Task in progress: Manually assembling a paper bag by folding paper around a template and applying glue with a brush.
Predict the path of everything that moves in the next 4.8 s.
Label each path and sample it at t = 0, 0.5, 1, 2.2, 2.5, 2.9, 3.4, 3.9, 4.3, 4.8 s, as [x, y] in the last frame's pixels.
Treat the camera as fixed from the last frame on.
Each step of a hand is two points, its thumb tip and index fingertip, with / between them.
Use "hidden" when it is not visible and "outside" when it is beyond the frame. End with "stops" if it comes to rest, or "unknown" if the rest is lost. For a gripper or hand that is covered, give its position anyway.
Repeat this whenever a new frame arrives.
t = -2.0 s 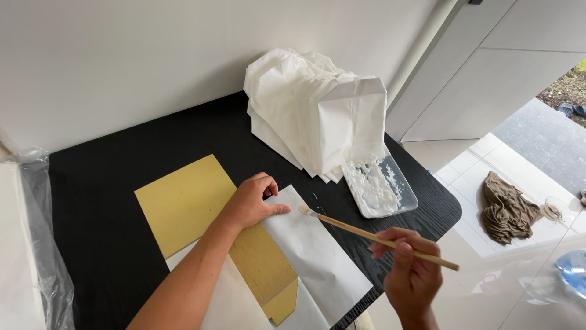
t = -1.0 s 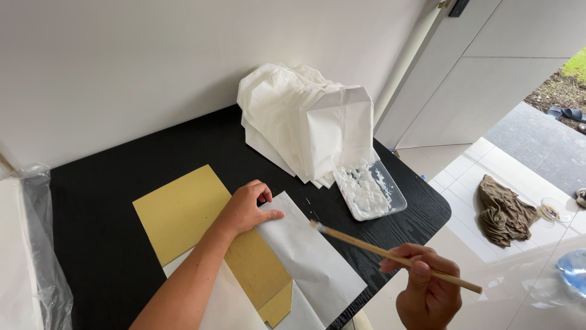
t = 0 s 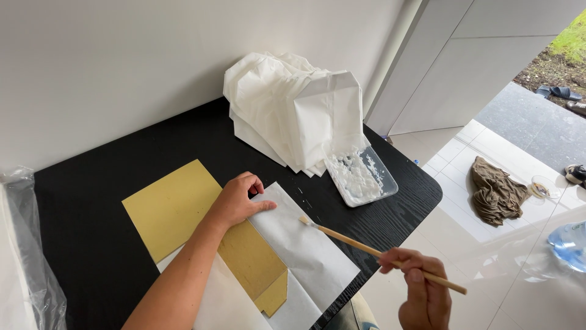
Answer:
long wooden glue brush: [383, 256] [465, 245] [442, 206] [427, 246] [421, 260] [436, 275] [442, 281] [439, 288] [421, 277] [414, 273]
right hand: [415, 268]/[404, 269] [505, 258]/[490, 252] [480, 209]/[465, 208] [482, 254]/[474, 248] [469, 266]/[460, 262] [485, 284]/[480, 278] [490, 288]/[485, 283] [479, 299]/[476, 296] [460, 285]/[455, 286] [454, 280]/[448, 282]

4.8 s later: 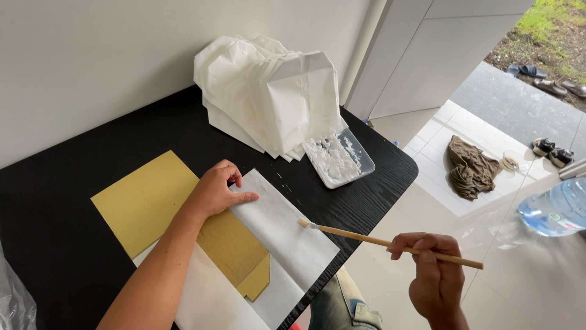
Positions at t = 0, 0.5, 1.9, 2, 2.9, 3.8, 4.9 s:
long wooden glue brush: [391, 245] [428, 261] [439, 273] [458, 281] [440, 265] [440, 250] [427, 249]
right hand: [427, 248]/[422, 250] [467, 267]/[463, 262] [479, 279]/[478, 275] [496, 283]/[495, 277] [479, 267]/[476, 263] [474, 248]/[475, 240] [462, 249]/[457, 243]

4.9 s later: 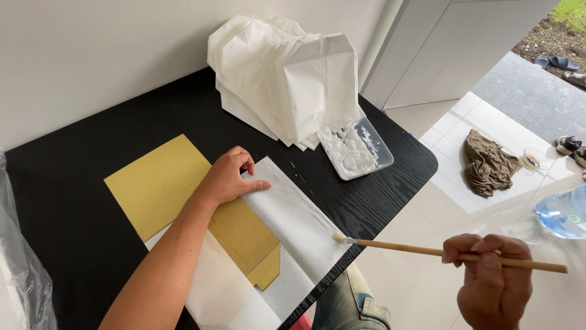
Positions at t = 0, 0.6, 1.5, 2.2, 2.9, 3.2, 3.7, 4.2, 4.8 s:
long wooden glue brush: [449, 253] [436, 197] [400, 189] stops
white paper sheet: [254, 244] [254, 244] [254, 244] [252, 244] [259, 261] [238, 269] [234, 271] [243, 266] [242, 266]
left hand: [269, 186]/[248, 177] [267, 167]/[252, 167] [234, 199]/[215, 205] [237, 280]/[189, 242] [237, 309]/[190, 245] [237, 291]/[192, 237] [244, 293]/[192, 235] [243, 295]/[193, 235] [252, 293]/[180, 243]
right hand: [488, 255]/[482, 249] [453, 211]/[457, 205] [355, 285]/[341, 274] [334, 268]/[328, 255] [310, 219]/[303, 205] [266, 206]/[255, 197] [235, 230]/[228, 203] [215, 223]/[210, 201] [213, 216]/[213, 191]

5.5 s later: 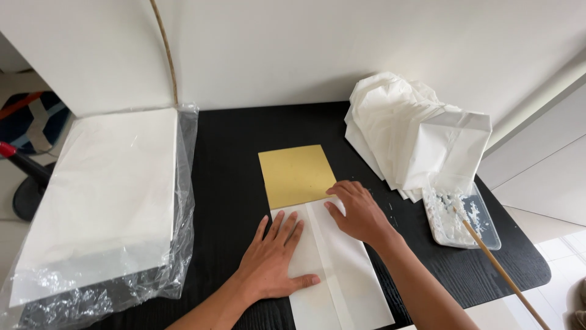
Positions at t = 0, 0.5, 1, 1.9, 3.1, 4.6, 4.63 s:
left hand: [321, 280]/[301, 223] [320, 279]/[301, 223] [322, 282]/[302, 222] [338, 296]/[303, 220] [330, 268]/[303, 214] [356, 237]/[347, 200] [357, 237]/[348, 200]
right hand: [327, 206]/[327, 197] [318, 193]/[334, 203] [331, 188]/[333, 198] [378, 185]/[351, 181] [378, 322]/[364, 281] outside/[368, 287] outside/[369, 292]

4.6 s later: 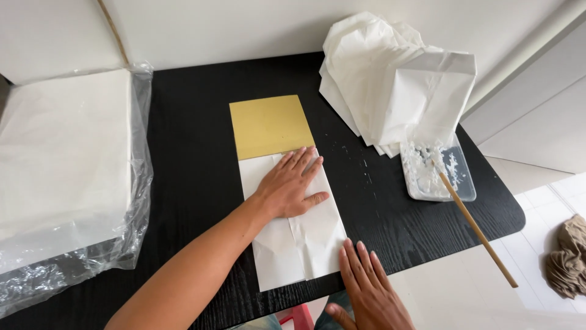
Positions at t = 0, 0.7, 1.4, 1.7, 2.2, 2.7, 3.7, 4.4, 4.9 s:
white paper sheet: [293, 215] [291, 212] [292, 210] [292, 211] [294, 210] [293, 210] [293, 230] stops
yellow cardboard template: [274, 135] [276, 136] [274, 137] [276, 138] [276, 138] [276, 138] [289, 152] stops
left hand: [328, 194]/[321, 156] [329, 196]/[322, 158] [296, 269]/[283, 214] [294, 261]/[285, 213] [289, 257]/[293, 216] [289, 254]/[292, 216] [280, 313]/[271, 266] [277, 305]/[274, 267] [281, 301]/[274, 271]
right hand: [323, 304]/[339, 248] [319, 275]/[305, 255] [311, 279]/[307, 276] [305, 276]/[301, 271] [298, 284]/[293, 272] [291, 289]/[290, 242] [328, 309]/[325, 291] [312, 302]/[312, 270] [304, 300]/[302, 284]

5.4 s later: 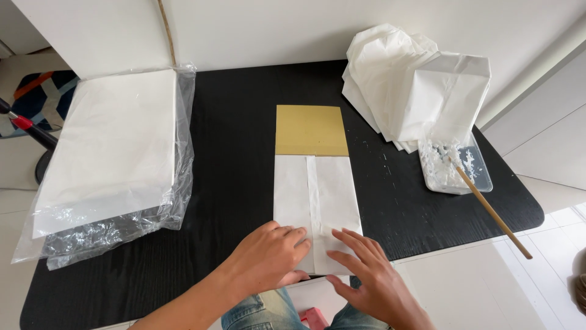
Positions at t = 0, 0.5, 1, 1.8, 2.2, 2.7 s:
long wooden glue brush: [489, 209] [489, 209] [489, 209] [530, 223] [546, 240] [534, 267]
left hand: [305, 274]/[307, 243] [317, 268]/[329, 238] [327, 279]/[334, 243] [322, 275]/[331, 241] [332, 265]/[336, 244] [333, 258]/[328, 254]
right hand: [328, 278]/[326, 256] [334, 265]/[335, 256] [477, 242]/[518, 225] [575, 254]/[566, 249] outside outside

